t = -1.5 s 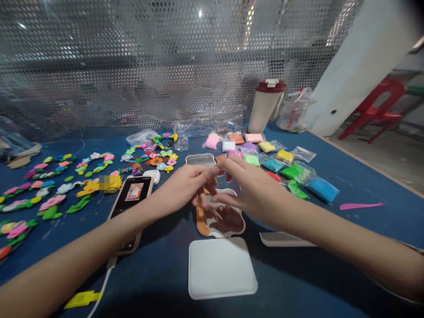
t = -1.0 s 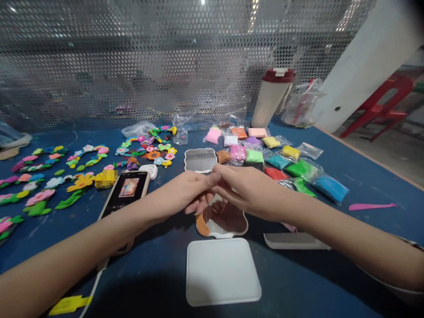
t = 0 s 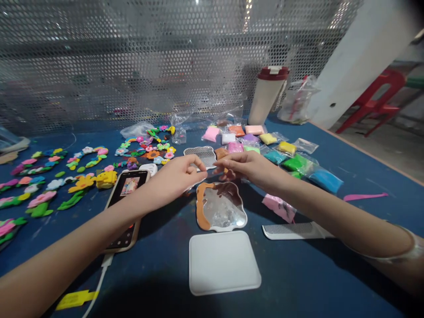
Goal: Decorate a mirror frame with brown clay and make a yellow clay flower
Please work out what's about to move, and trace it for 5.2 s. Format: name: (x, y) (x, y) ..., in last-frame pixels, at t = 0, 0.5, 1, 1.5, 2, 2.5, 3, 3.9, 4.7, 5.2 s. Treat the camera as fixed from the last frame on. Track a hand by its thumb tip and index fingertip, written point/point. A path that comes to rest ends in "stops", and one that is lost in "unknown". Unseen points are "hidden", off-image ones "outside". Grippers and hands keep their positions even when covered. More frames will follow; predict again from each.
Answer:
small strip of brown clay: (191, 169) (201, 175) (210, 182) (220, 189) (219, 182) (210, 186) (205, 187) (208, 186) (213, 186) (214, 186)
left hand: (211, 175)/(207, 178) (220, 183)/(205, 195) (220, 219)/(224, 202) (217, 229)/(219, 202) (217, 223)/(217, 206) (216, 223)/(215, 206) (214, 223)/(213, 207) (212, 222)/(215, 207) (214, 222)/(219, 207) (217, 223)/(217, 211)
right hand: (220, 164)/(219, 172) (222, 159)/(223, 171) (225, 170)/(225, 183) (221, 181)/(225, 190) (219, 184)/(214, 183) (217, 190)/(206, 180) (218, 194)/(205, 186) (222, 192)/(209, 184) (237, 191)/(220, 182) (236, 193)/(224, 185)

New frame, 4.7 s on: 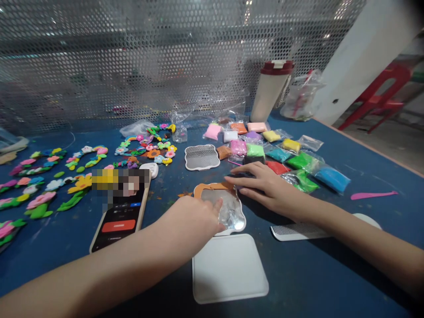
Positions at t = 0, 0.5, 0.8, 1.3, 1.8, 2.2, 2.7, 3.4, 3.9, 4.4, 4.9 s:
small strip of brown clay: (217, 185) (217, 185) (224, 185) (232, 185) (233, 186) (234, 187) (234, 187) (229, 186) stops
left hand: (217, 223)/(222, 207) (221, 224)/(221, 211) (227, 206)/(228, 194) (231, 206)/(230, 187) (237, 195)/(230, 192) (236, 201)/(231, 192) (235, 201)/(232, 190) (233, 208)/(216, 191) (232, 208)/(216, 189) (233, 210)/(214, 187) (230, 210)/(213, 186)
right hand: (241, 190)/(223, 182) (241, 193)/(227, 184) (243, 189)/(230, 177) (249, 195)/(232, 186) (258, 205)/(238, 185) (262, 201)/(239, 188) (264, 202)/(240, 189) (261, 201)/(240, 182) (270, 213)/(240, 184) (270, 222)/(235, 194) (271, 228)/(235, 198)

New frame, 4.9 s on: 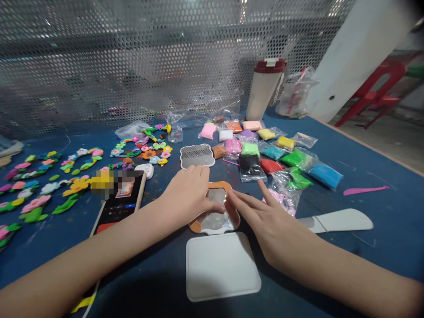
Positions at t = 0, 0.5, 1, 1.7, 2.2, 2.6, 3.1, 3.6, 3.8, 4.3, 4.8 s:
left hand: (223, 209)/(206, 186) (226, 192)/(230, 189) (252, 195)/(240, 210) (226, 220)/(216, 210) (226, 222)/(211, 210) (227, 222)/(210, 211) (231, 206)/(216, 200) (229, 200)/(222, 194) (222, 203)/(234, 196) (225, 201)/(235, 192) (220, 205)/(234, 195)
right hand: (262, 225)/(227, 197) (270, 189)/(252, 177) (242, 197)/(238, 199) (241, 197)/(233, 200) (240, 220)/(229, 209) (247, 233)/(233, 222) (250, 216)/(238, 208) (244, 213)/(236, 197) (248, 221)/(238, 204) (252, 226)/(238, 209) (252, 235)/(238, 232)

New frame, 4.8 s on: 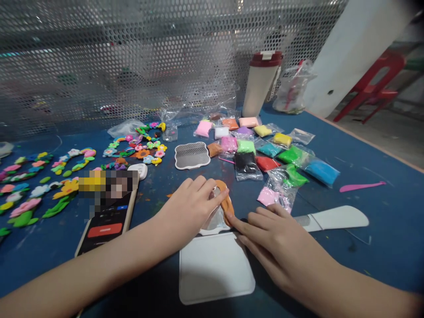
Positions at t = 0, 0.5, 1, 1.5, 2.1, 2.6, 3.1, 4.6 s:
scalloped mirror with brown clay border: (210, 208) (209, 209) (205, 210) (202, 209) (204, 206) (205, 206) stops
left hand: (213, 206)/(228, 195) (212, 213)/(234, 201) (207, 260)/(217, 245) (224, 280)/(221, 249) (226, 248)/(222, 219) (231, 238)/(222, 207) (229, 238)/(222, 206) (223, 239)/(216, 214)
right hand: (244, 237)/(231, 233) (236, 248)/(221, 233) (239, 234)/(218, 221) (222, 224)/(225, 225) (230, 210)/(214, 199) (240, 212)/(221, 199) (247, 201)/(220, 185) (244, 220)/(212, 209)

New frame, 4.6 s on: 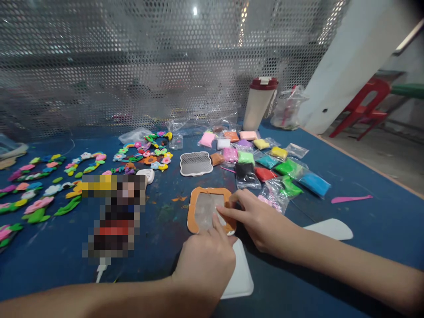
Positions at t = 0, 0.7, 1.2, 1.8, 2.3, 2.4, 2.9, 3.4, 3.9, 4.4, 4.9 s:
left hand: (224, 239)/(219, 216) (224, 246)/(215, 217) (226, 244)/(216, 216) (226, 244)/(217, 216) (224, 243)/(218, 216) (224, 243)/(218, 216) (222, 243)/(217, 216) (226, 243)/(221, 220) (235, 236)/(216, 201) (241, 231)/(225, 198) (238, 230)/(225, 200)
right hand: (244, 222)/(215, 211) (252, 225)/(220, 226) (249, 214)/(230, 225) (248, 224)/(226, 217) (248, 227)/(225, 224) (249, 228)/(223, 225) (249, 227)/(221, 223) (248, 223)/(227, 216) (254, 205)/(233, 191) (249, 221)/(230, 195) (236, 226)/(229, 195)

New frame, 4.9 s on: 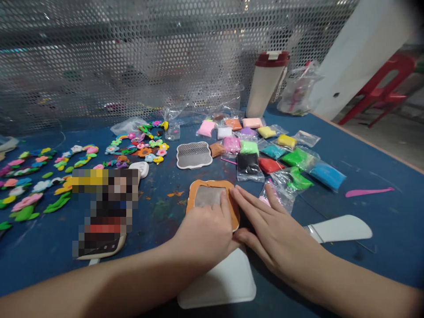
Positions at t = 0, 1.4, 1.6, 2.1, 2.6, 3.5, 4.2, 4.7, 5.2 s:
scalloped mirror with brown clay border: (212, 205) (211, 207) (212, 207) (214, 207) (214, 208) (204, 202) stops
left hand: (239, 230)/(225, 197) (242, 229)/(226, 197) (241, 231)/(225, 205) (243, 232)/(230, 204) (241, 232)/(233, 208) (225, 222)/(221, 199) (225, 222)/(221, 204) stops
right hand: (236, 228)/(229, 192) (254, 222)/(230, 194) (262, 222)/(232, 193) (265, 224)/(234, 191) (258, 221)/(228, 189) (250, 217)/(232, 187) (254, 217)/(236, 187) (252, 219)/(234, 192) (256, 225)/(227, 205)

